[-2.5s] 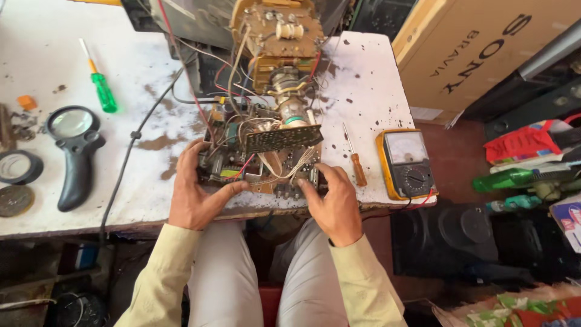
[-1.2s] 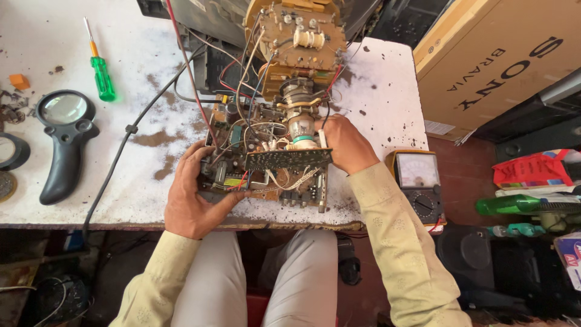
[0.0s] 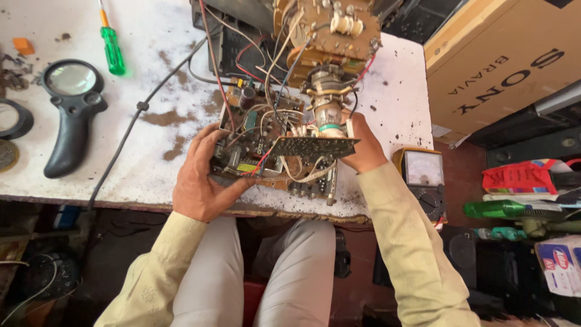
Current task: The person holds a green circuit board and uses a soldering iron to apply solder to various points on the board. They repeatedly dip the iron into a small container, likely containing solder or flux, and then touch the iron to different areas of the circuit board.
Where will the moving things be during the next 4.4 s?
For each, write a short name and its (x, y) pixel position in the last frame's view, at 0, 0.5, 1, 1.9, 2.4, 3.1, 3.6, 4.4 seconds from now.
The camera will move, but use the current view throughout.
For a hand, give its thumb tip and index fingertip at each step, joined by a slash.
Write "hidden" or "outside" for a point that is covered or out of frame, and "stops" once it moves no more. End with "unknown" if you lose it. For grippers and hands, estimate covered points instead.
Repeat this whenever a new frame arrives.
large green circuit board: (275, 144) (274, 142) (275, 143) (273, 143) (275, 142) (274, 152) (270, 148) (260, 145)
left hand: (252, 180)/(224, 131) (251, 180)/(224, 131) (251, 180)/(222, 129) (255, 177)/(220, 129) (253, 178)/(221, 131) (255, 186)/(224, 137) (261, 192)/(231, 145) (255, 194)/(229, 146)
right hand: (317, 138)/(324, 117) (313, 137)/(323, 120) (319, 114)/(322, 98) (309, 176)/(306, 160) (328, 155)/(322, 155) (404, 130)/(430, 119) (316, 94)/(316, 85) (296, 111)/(302, 104)

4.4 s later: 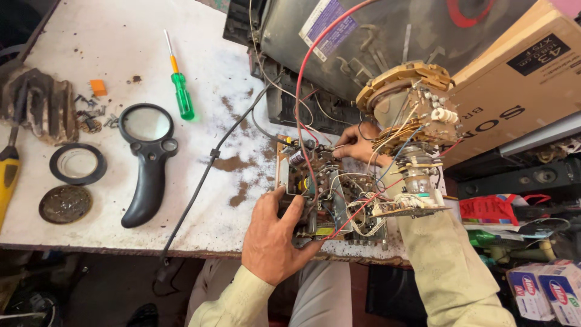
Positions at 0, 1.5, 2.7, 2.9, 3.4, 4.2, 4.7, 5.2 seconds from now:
large green circuit board: (327, 195) (329, 193) (330, 192) (334, 192) (327, 185) (328, 186) (332, 199) (380, 255)
thin red and black connector wire: (305, 125) (305, 125) (309, 121) (309, 111) (296, 113) stops
left hand: (320, 241)/(299, 195) (319, 237)/(298, 192) (316, 235)/(295, 188) (324, 239)/(298, 192) (313, 148)/(297, 131) (257, 164)/(282, 125) (294, 249)/(297, 192) (343, 303)/(318, 232)
right hand: (334, 155)/(338, 147) (342, 137)/(337, 133) (329, 139)/(322, 135) (323, 125)/(327, 115) (356, 181)/(355, 153) (374, 235)/(388, 204) (359, 245)/(379, 203) (440, 280)/(434, 238)

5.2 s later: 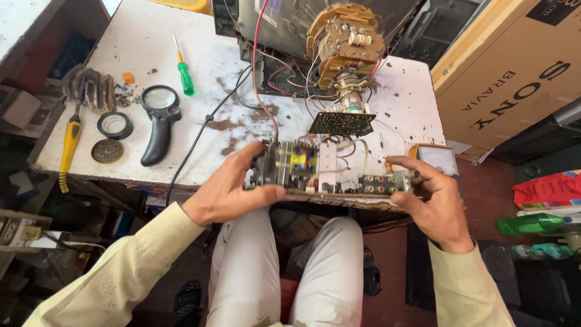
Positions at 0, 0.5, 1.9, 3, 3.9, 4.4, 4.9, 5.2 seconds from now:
large green circuit board: (331, 174) (306, 189) (324, 181) (349, 167) (341, 183) (338, 177) stops
yellow soldering iron: (72, 134) (72, 134) (72, 134) (72, 134) (72, 134) (72, 134) (74, 132) (130, 214)
left hand: (279, 193)/(271, 154) (270, 134)/(286, 162) (268, 143)/(292, 153) (287, 120)/(307, 129) (282, 155)/(278, 156) (189, 185)/(184, 185) (64, 153)/(55, 146) (141, 258)/(127, 250)
right hand: (391, 195)/(391, 163) (365, 148)/(372, 180) (424, 202)/(472, 194) (385, 193)/(394, 175) (369, 218)/(377, 201) (456, 222)/(451, 221) (386, 215)/(395, 210) (249, 281)/(248, 264)

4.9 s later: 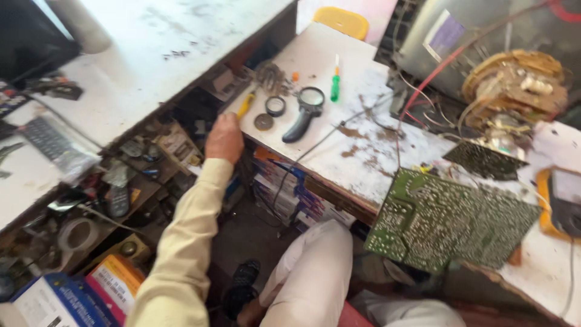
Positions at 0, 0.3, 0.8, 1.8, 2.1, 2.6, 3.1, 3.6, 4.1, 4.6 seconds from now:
yellow soldering iron: (245, 105) (263, 170) outside outside outside outside outside (422, 269) (385, 216) (375, 216)
small round flux tin: (263, 122) (263, 122) (263, 122) (263, 122) (263, 122) (263, 122) (263, 122) (336, 176) stops
left hand: (238, 114)/(236, 108) (261, 200)/(256, 188) (408, 326)/(409, 300) outside outside (315, 243)/(313, 235) (272, 129)/(254, 118) (347, 185)/(331, 165) (340, 188)/(330, 164) (338, 188)/(329, 167)
right hand: (490, 288)/(507, 287) (324, 268)/(330, 251) outside outside outside unknown

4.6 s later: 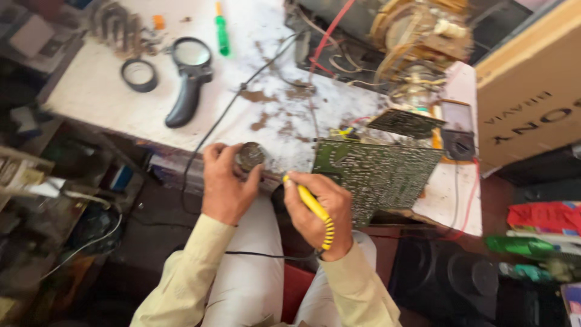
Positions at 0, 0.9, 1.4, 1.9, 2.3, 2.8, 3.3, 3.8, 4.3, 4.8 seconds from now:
yellow soldering iron: (306, 195) (389, 227) (388, 226) (382, 226) (375, 224) (374, 229) (442, 263) (457, 275) (385, 231) (374, 224)
left hand: (259, 167)/(242, 145) (298, 151)/(309, 146) (302, 148)/(316, 151) (304, 148)/(309, 150) (307, 151)/(309, 150) (306, 153)/(310, 154) (301, 157)/(303, 165) (309, 157)/(306, 165) (320, 156)/(318, 158) (320, 156)/(319, 160)
right hand: (293, 183)/(294, 174) (391, 227)/(390, 213) (389, 225)/(387, 213) (390, 224)/(381, 214) (385, 221)/(373, 219) (376, 225)/(373, 215) (459, 263)/(443, 255) (472, 271)/(459, 265) (394, 230)/(389, 217) (383, 221)/(372, 216)

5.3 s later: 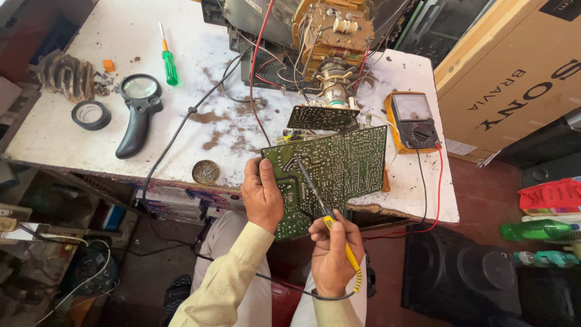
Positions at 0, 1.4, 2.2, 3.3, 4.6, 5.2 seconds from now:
large green circuit board: (325, 177) (323, 176) (314, 176) (323, 176) (322, 176) (313, 176)
yellow soldering iron: (334, 229) (329, 230) (424, 256) (331, 237) (341, 240) (428, 253)
left hand: (265, 160)/(270, 163) (264, 161)/(269, 162) (260, 163)/(264, 174) (264, 162)/(267, 163) (261, 163)/(262, 159) (260, 163)/(263, 172)
right hand: (339, 226)/(334, 216) (334, 226)/(328, 217) (442, 249)/(429, 241) (322, 226)/(327, 213) (349, 236)/(346, 226) (445, 249)/(432, 242)

